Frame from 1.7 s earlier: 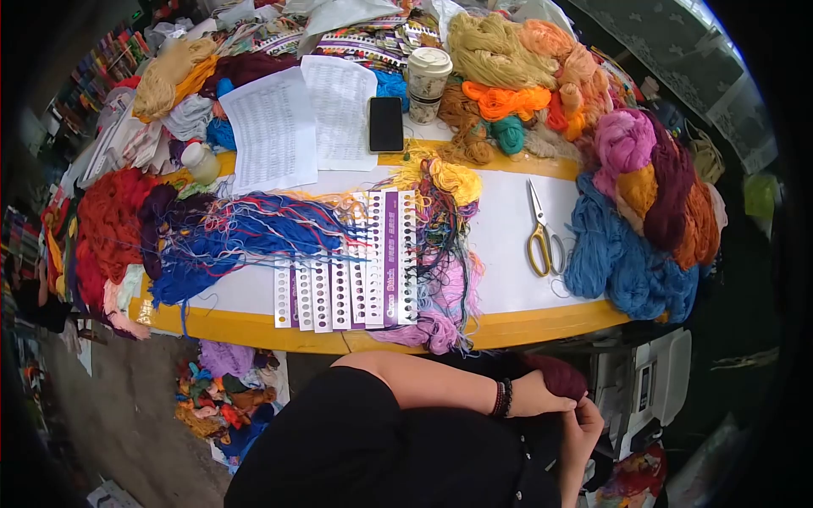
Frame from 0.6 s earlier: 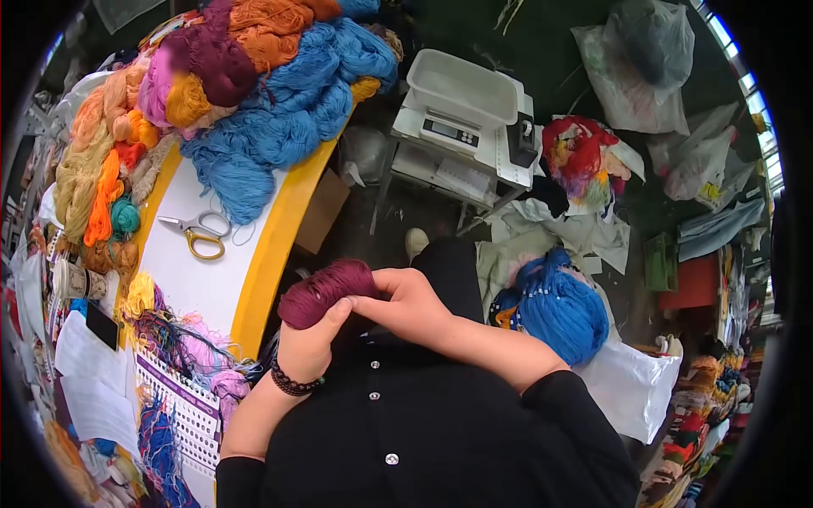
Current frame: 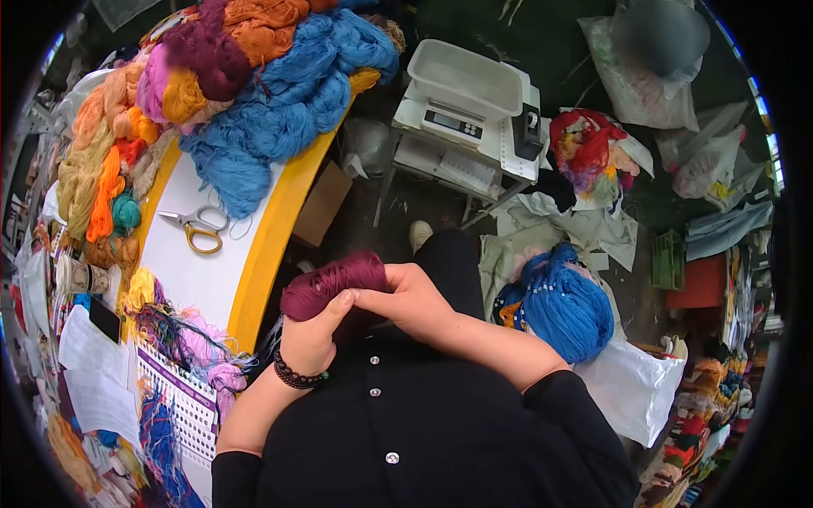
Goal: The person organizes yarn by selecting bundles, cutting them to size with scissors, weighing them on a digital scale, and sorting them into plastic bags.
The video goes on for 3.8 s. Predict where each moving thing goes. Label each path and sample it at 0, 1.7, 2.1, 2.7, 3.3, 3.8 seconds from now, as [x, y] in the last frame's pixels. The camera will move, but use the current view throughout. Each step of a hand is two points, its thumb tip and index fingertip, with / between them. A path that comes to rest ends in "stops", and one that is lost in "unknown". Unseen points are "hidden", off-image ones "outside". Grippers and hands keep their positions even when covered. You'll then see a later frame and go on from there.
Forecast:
large maroon yarn hank: [330, 283] [264, 226] [235, 258] [361, 211] [353, 260] hidden
smaller maroon yarn skein: hidden [558, 245] [592, 294] [691, 264] [591, 94] hidden
left hand: [346, 292]/[357, 271] [143, 184]/[143, 188] [105, 200]/[113, 193] [164, 46]/[226, 16] [317, 229]/[327, 236] unknown
right hand: [353, 294]/[344, 291] [665, 253]/[664, 254] [689, 303]/[690, 304] [750, 239]/[744, 241] unknown

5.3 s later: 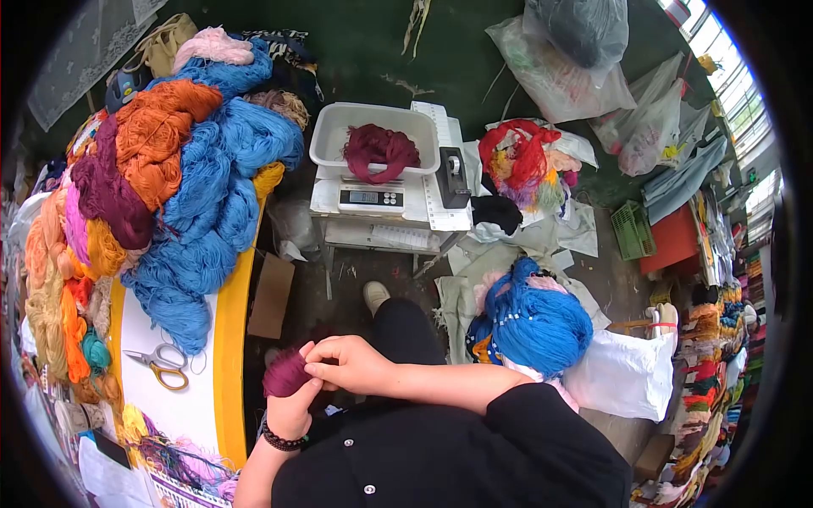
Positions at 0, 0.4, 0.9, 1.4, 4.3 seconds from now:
large maroon yarn hank: [286, 373] [279, 376] [279, 380] [284, 383] [305, 377]
left hand: [317, 376]/[310, 347] [297, 377]/[301, 361] [305, 385]/[304, 360] [308, 380]/[315, 367] [285, 367]/[289, 371]
right hand: [309, 370]/[312, 373] [311, 370]/[311, 374] [310, 373]/[307, 378] [311, 375]/[311, 382] outside

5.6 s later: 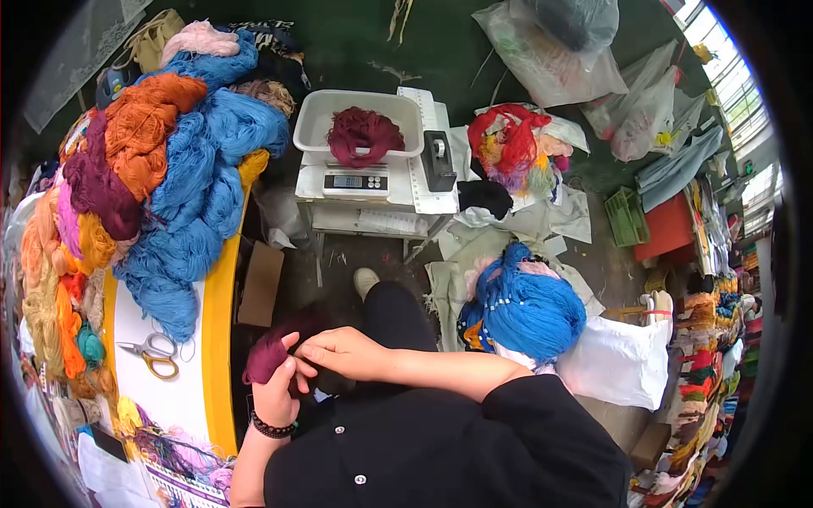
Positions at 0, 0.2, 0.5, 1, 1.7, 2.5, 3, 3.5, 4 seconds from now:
large maroon yarn hank: [268, 356] [279, 369] [284, 376] [275, 375] [251, 357] [223, 404] [269, 412] [277, 398] [276, 352]
smaller maroon yarn skein: [365, 135] [365, 135] [365, 135] [365, 135] [347, 126] [349, 262] [324, 415] [329, 383] [309, 338]
left hand: [289, 362]/[295, 339] [305, 374]/[309, 348] [313, 381]/[313, 353] [300, 377]/[300, 351] [271, 357]/[275, 342] [234, 408]/[224, 358] [291, 412]/[327, 419] [323, 397]/[326, 391] [292, 351]/[294, 353]
right hand: [306, 351]/[317, 366] [310, 363]/[325, 378] [313, 375]/[316, 385] [325, 312]/[328, 304] [357, 133]/[357, 129] [274, 158]/[325, 176] [348, 415]/[325, 400] [341, 394]/[343, 388] [426, 212]/[423, 208]

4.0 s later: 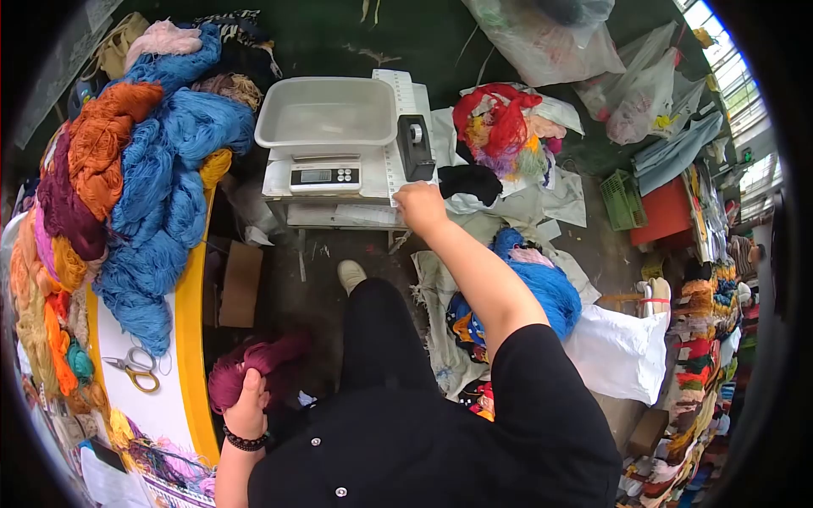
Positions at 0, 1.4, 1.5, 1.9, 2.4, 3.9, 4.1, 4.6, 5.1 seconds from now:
large maroon yarn hank: [239, 372] [221, 431] [217, 439] [220, 449] [223, 465] [234, 416] [248, 403] [249, 369] [245, 363]
smaller maroon yarn skein: [273, 354] [280, 423] [279, 431] [270, 461] [266, 432] [269, 403] [281, 390] [306, 352] [294, 347]
small white label: [396, 201] [268, 427] [268, 435] [289, 475] [254, 436] [277, 402] [293, 394] [286, 371] [281, 369]
left hand: [254, 370]/[258, 371] [258, 433]/[262, 440] [254, 443]/[258, 445] [257, 451]/[263, 456] [251, 441]/[256, 435] [278, 409]/[274, 404] [288, 398]/[287, 397] [279, 375]/[279, 378] [274, 371]/[274, 376]
right hand: [403, 205]/[399, 201] [274, 436]/[249, 403] [280, 443]/[266, 421] [298, 453]/[273, 452] [260, 438]/[243, 419] [281, 408]/[276, 399] [298, 382]/[297, 379] [433, 154]/[438, 155] [424, 156]/[427, 157]

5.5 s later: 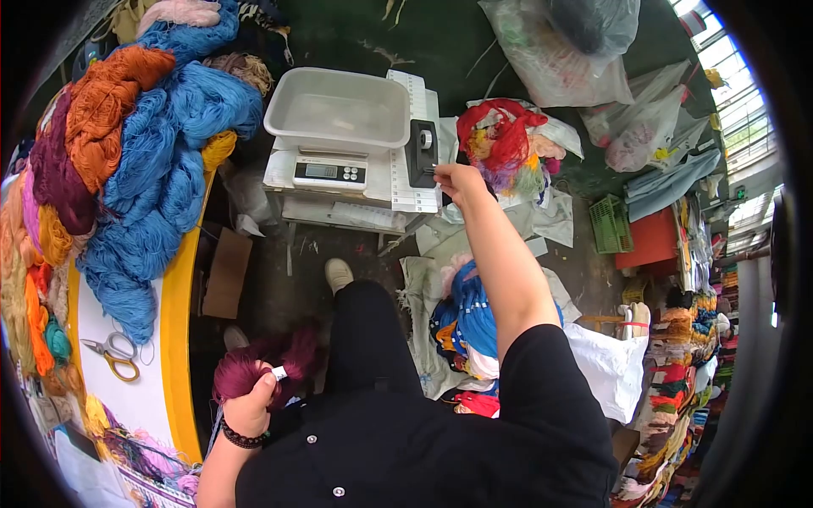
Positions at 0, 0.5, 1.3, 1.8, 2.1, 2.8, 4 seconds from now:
large maroon yarn hank: [241, 372] [231, 378] [213, 421] [211, 457] [190, 468] [95, 479] hidden
smaller maroon yarn skein: [296, 356] [284, 350] [273, 379] [305, 400] [252, 366] [143, 276] [143, 276]
small white label: [280, 373] [272, 373] [257, 418] [284, 459] [160, 478] hidden hidden
left hand: [272, 376]/[271, 379] [263, 377]/[263, 376] [247, 417]/[249, 415] [252, 465]/[251, 438] [207, 467]/[237, 464] unknown
right hand: [436, 167]/[437, 168] [408, 189]/[411, 190] [269, 420]/[246, 407] [287, 473]/[299, 470] [173, 475]/[139, 473] [158, 351]/[155, 327] [401, 393]/[421, 367]

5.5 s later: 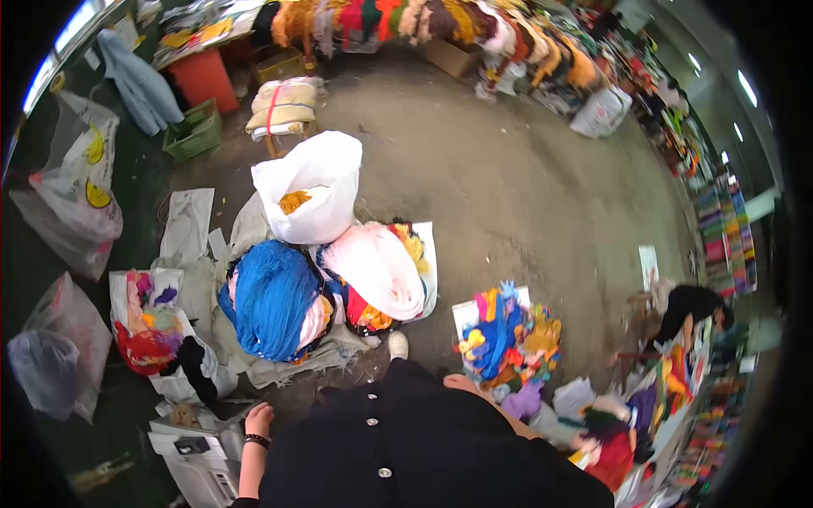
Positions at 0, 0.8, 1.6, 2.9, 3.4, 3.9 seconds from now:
golden yellow yarn bundle: hidden [310, 178] [321, 188] [324, 110] [346, 120] [366, 119]
left hand: [267, 408]/[268, 403] [292, 358]/[293, 355] [416, 307]/[414, 308] [330, 135]/[305, 121] [356, 133]/[330, 121] [368, 126]/[348, 121]
right hand: [442, 380]/[442, 382] [378, 212]/[377, 213] [328, 185]/[330, 187] [333, 107]/[323, 106] [353, 118]/[342, 117] [367, 113]/[360, 120]

